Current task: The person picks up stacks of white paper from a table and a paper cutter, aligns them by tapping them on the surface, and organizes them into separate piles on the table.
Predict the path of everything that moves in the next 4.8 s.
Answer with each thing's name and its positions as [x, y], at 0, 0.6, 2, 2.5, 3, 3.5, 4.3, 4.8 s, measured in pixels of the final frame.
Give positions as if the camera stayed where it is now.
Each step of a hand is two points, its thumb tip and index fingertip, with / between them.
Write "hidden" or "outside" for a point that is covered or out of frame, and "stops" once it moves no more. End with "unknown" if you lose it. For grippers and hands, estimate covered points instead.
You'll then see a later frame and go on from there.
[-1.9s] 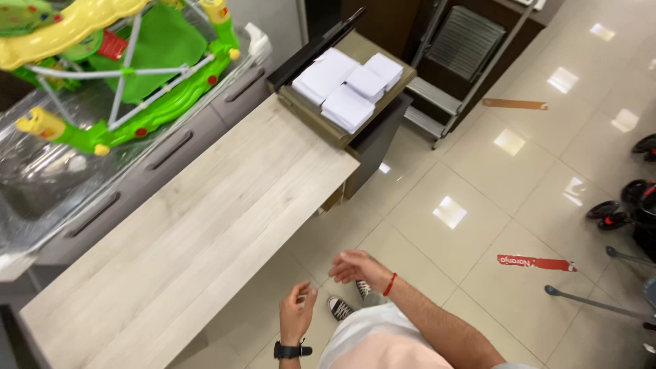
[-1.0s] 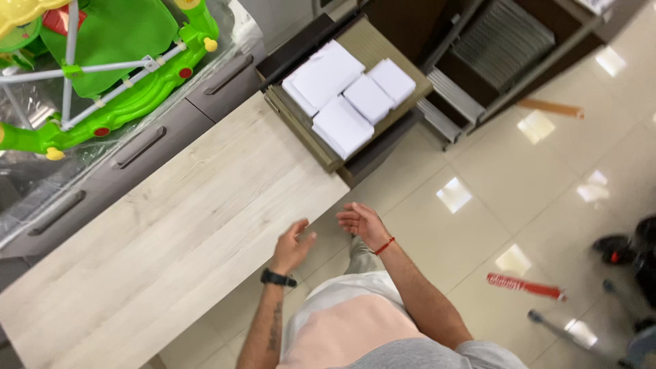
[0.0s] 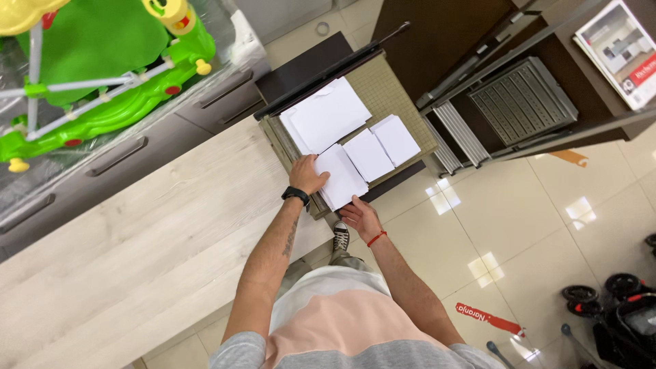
medium stack of white paper: [340, 176] [354, 193] [232, 244] [217, 246] [227, 242] [226, 241] [216, 228] [205, 232]
left hand: [329, 172]/[318, 155] [339, 193]/[330, 178] [225, 250]/[217, 234] [208, 257]/[200, 235] [219, 254]/[210, 236] [215, 244]/[208, 228] [205, 221]/[202, 196] [220, 217]/[215, 192]
right hand: [352, 192]/[353, 199] [355, 197]/[356, 198] [249, 247]/[237, 229] [235, 248]/[230, 227] [251, 249]/[239, 223] [229, 248]/[245, 246] [206, 240]/[220, 257] [238, 258]/[243, 269]

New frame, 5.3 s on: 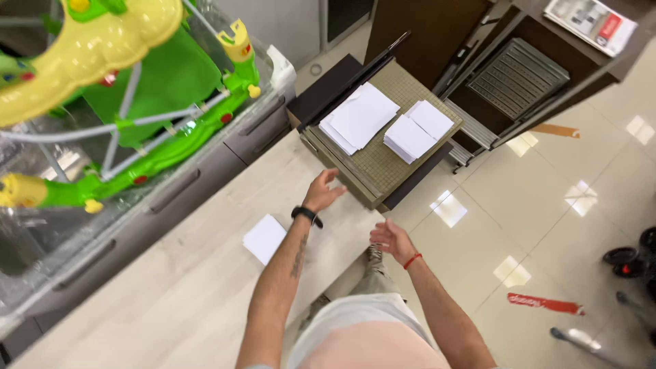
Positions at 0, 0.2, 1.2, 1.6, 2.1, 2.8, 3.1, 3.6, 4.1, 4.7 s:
small thick stack of white paper: [408, 139] [408, 139] [405, 143] [419, 150] [424, 157] [396, 185] [342, 221] [328, 235] [325, 236] [249, 206]
left hand: [347, 189]/[339, 169] [382, 160]/[367, 143] [408, 148]/[388, 137] [424, 154]/[400, 148] [426, 159]/[403, 155] [396, 204]/[376, 179] [351, 244]/[327, 221] [332, 252]/[312, 230] [334, 251]/[310, 237] [249, 211]/[223, 211]
right hand: [388, 214]/[374, 223] [413, 186]/[396, 202] [419, 158]/[414, 161] [429, 156]/[423, 153] [419, 162]/[419, 157] [399, 202]/[400, 173] [355, 238]/[345, 202] [340, 242]/[323, 218] [339, 245]/[323, 216] [250, 208]/[254, 189]

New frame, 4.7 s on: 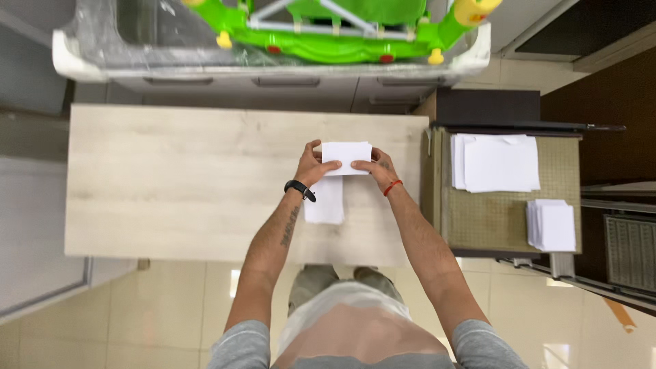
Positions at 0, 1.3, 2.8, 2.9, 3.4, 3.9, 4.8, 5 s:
small thick stack of white paper: [346, 158] [334, 145] stops
small thick stack of white paper: [551, 224] [551, 224] [528, 235] [528, 238] [531, 243] [537, 259] [517, 266] [481, 255]
left hand: [343, 163]/[320, 140] [337, 162]/[324, 145] [552, 237]/[542, 212] [555, 240]/[542, 215] [554, 249]/[538, 217] [545, 258]/[538, 229] [510, 286]/[517, 234] [469, 278]/[473, 218]
right hand: [348, 163]/[361, 147] [365, 202]/[370, 198] [542, 259]/[527, 256] [536, 258]/[528, 257] [542, 256]/[531, 249] [551, 262]/[541, 251] [517, 281]/[529, 258] [475, 278]/[487, 245]

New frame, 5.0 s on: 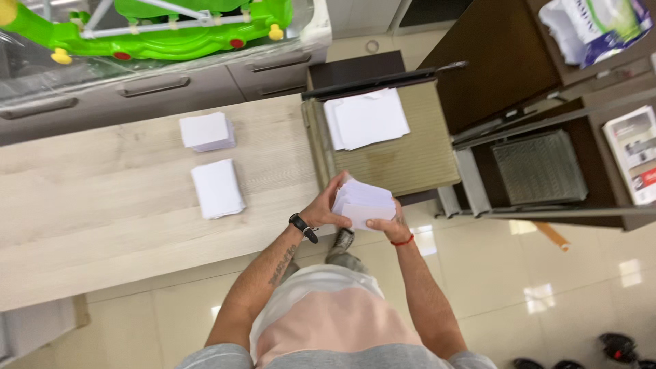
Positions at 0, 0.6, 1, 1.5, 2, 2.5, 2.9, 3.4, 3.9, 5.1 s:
small thick stack of white paper: [364, 204] [274, 219] [279, 217] [282, 225] [276, 208] [277, 204] [279, 203] stops
left hand: [352, 227]/[347, 171] [279, 237]/[269, 207] [276, 228]/[270, 204] [276, 237]/[270, 212] [272, 210]/[275, 189] [271, 204]/[276, 188] [276, 202]/[277, 178] [281, 172]/[276, 141] [349, 141]/[340, 113] [357, 132]/[337, 116]
right hand: [356, 225]/[363, 193] [280, 234]/[279, 204] [293, 229]/[287, 201] [284, 239]/[295, 216] [270, 214]/[281, 211] [268, 211]/[293, 213] [267, 208]/[295, 212] [298, 219]/[302, 223] [354, 205]/[354, 208] [446, 121]/[431, 127]

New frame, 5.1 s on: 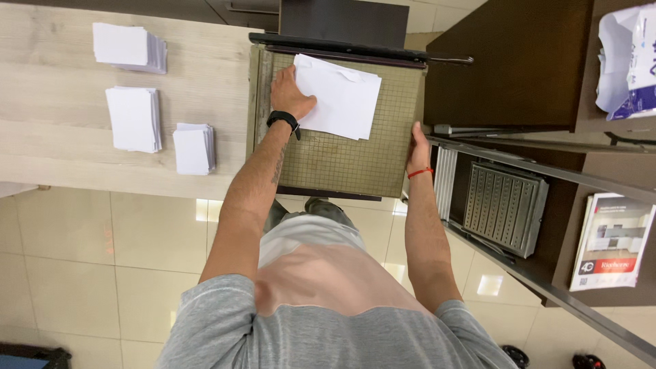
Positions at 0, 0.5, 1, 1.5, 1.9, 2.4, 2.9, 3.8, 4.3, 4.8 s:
stack of large white sheets: [336, 97] [399, 142] [418, 155] [342, 206] [195, 215] [100, 196] outside outside outside outside
left hand: [311, 97]/[294, 68] [376, 143]/[369, 110] [386, 152]/[381, 117] [323, 213]/[330, 191] [177, 226]/[182, 203] [91, 210]/[90, 191] outside outside outside outside
right hand: [417, 120]/[404, 119] [425, 138]/[420, 136] [435, 155]/[440, 158] [356, 203]/[363, 202] [209, 201]/[222, 195] [104, 179]/[124, 170] outside/[14, 134] outside outside/[6, 95] outside/[25, 102]

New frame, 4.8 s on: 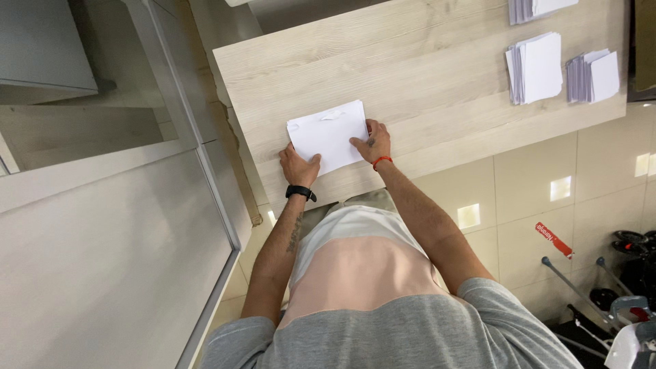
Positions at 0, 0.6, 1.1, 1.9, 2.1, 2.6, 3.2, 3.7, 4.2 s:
olive guillotine paper cutter: [645, 46] [645, 46] [645, 46] [645, 46] [645, 46] [645, 46] [645, 46] outside outside
left hand: [320, 155]/[293, 143] [310, 150]/[275, 132] [383, 158]/[363, 132] [583, 191]/[579, 173] [649, 129]/[624, 107] outside [645, 4]/outside outside/[615, 27] outside/[624, 12]
right hand: [350, 140]/[365, 121] [369, 146]/[379, 132] [408, 174]/[411, 166] [559, 199]/[554, 196] [591, 185]/[585, 181] outside outside outside outside

